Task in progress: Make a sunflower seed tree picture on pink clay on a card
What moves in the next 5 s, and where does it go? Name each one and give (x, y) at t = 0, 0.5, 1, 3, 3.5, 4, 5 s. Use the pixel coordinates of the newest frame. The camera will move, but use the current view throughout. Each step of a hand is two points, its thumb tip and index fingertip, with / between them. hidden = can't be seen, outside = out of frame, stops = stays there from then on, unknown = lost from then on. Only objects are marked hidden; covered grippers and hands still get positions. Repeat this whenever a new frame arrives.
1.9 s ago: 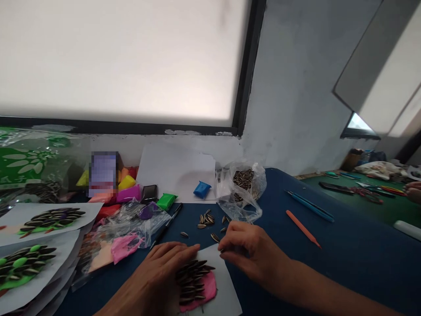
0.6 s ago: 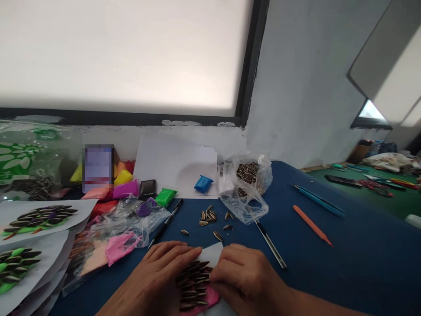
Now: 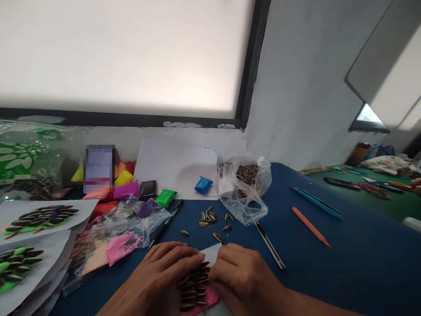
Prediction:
striped sunflower seed: (218, 237) (218, 237) (217, 236) (216, 274) stops
left hand: (197, 307)/(207, 260) (199, 300)/(207, 261) (198, 299)/(204, 252) unknown
right hand: (213, 275)/(216, 292) (213, 275)/(216, 292) (223, 234)/(221, 242) (220, 269)/(223, 285) (220, 269)/(224, 284) (220, 270)/(223, 288) (218, 269)/(220, 283)

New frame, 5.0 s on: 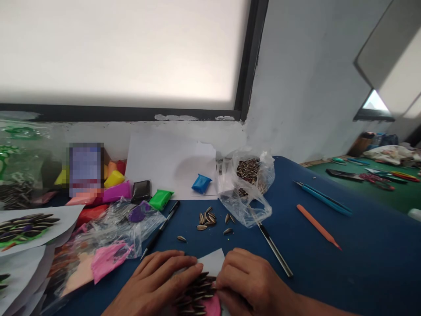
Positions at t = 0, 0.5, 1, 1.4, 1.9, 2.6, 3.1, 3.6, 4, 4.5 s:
striped sunflower seed: (228, 231) (228, 231) (232, 245) (235, 259) (241, 280) (215, 305) (212, 301) hidden hidden hidden
right hand: (219, 281)/(221, 297) (236, 260)/(219, 264) (239, 239)/(221, 238) (233, 230)/(227, 236) (247, 283)/(237, 285) (223, 303)/(213, 309) (222, 299)/(211, 313) (217, 297)/(210, 312) (216, 299)/outside (217, 301)/(211, 315)

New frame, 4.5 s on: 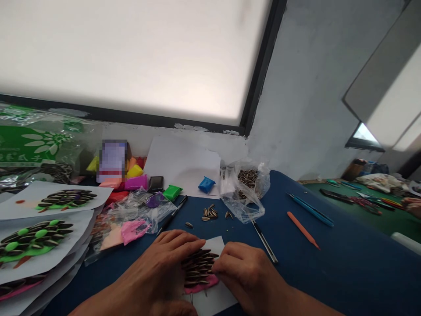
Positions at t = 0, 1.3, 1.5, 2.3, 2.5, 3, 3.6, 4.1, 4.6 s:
striped sunflower seed: (206, 219) (206, 219) (206, 219) (206, 219) (206, 219) (206, 215) (205, 210) (222, 264) (218, 267)
left hand: (195, 315)/(210, 247) outside/(211, 254) (193, 314)/(212, 253) outside/(214, 257) outside/(213, 258) (194, 312)/(209, 244) (196, 314)/(210, 243) (190, 315)/(206, 242) (194, 314)/(211, 244)
right hand: (217, 268)/(212, 278) (216, 268)/(215, 279) (216, 266)/(216, 280) (218, 266)/(217, 279) (219, 264)/(219, 272) (205, 218)/(205, 222) (215, 217)/(208, 220) (227, 265)/(225, 275) (227, 264)/(224, 277)

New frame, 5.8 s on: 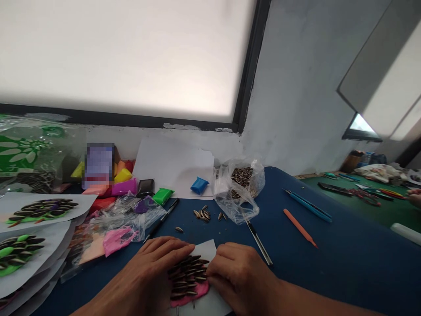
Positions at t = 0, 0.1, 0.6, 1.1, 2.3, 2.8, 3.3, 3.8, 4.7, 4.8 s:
striped sunflower seed: (196, 214) (196, 214) (196, 214) (196, 214) (199, 215) (211, 271) (206, 283) (203, 284) hidden hidden
left hand: outside/(197, 251) outside/(198, 252) outside/(199, 250) (179, 314)/(200, 252) outside/(199, 248) outside/(198, 253) outside/(198, 249) stops
right hand: (211, 273)/(210, 283) (213, 273)/(211, 279) (206, 273)/(209, 283) (209, 276)/(208, 276) (209, 221)/(203, 230) (215, 269)/(209, 277) (214, 281)/(208, 290) (212, 279)/(207, 294) (210, 275)/(211, 294) (209, 277)/(210, 296)

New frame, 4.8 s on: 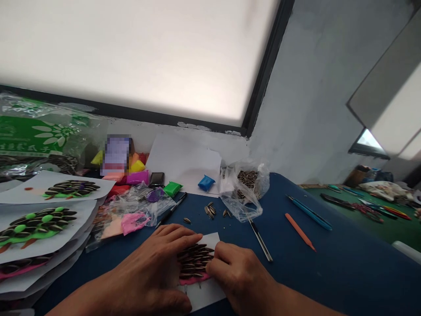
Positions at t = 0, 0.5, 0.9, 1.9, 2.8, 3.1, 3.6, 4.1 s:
striped sunflower seed: (187, 220) (187, 220) (186, 220) (220, 265) (229, 237) (223, 230) stops
striped sunflower seed: (224, 213) (224, 213) (224, 213) (224, 213) (224, 213) (225, 213) (224, 204) (229, 230)
left hand: (184, 304)/(206, 242) (187, 306)/(205, 241) (185, 305)/(198, 244) (182, 305)/(202, 242) (191, 306)/(206, 241) (195, 312)/(206, 242) (190, 310)/(206, 242) (188, 304)/(206, 243)
right hand: (214, 265)/(214, 281) (222, 235)/(218, 238) (189, 220)/(190, 220) (226, 263)/(223, 274) (233, 242)/(230, 243) (228, 212)/(224, 213) (228, 207)/(223, 209) (234, 233)/(228, 233)

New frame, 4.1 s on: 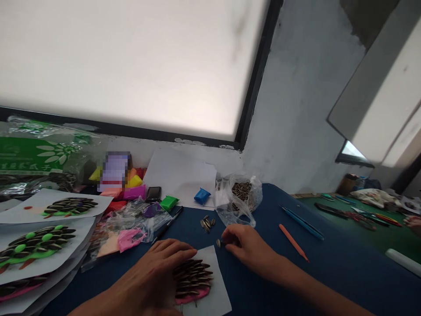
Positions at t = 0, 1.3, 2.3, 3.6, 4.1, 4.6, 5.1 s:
striped sunflower seed: (218, 243) (218, 243) (218, 243) (217, 241) (214, 253) (211, 269) (205, 292)
striped sunflower seed: (224, 242) (217, 279) (209, 283) hidden hidden hidden hidden
right hand: (229, 246)/(223, 246) (225, 280)/(221, 287) (215, 278)/(212, 294) (219, 239)/(220, 242) (225, 245)/(222, 245) (226, 257)/(218, 263) (212, 284)/(209, 297)

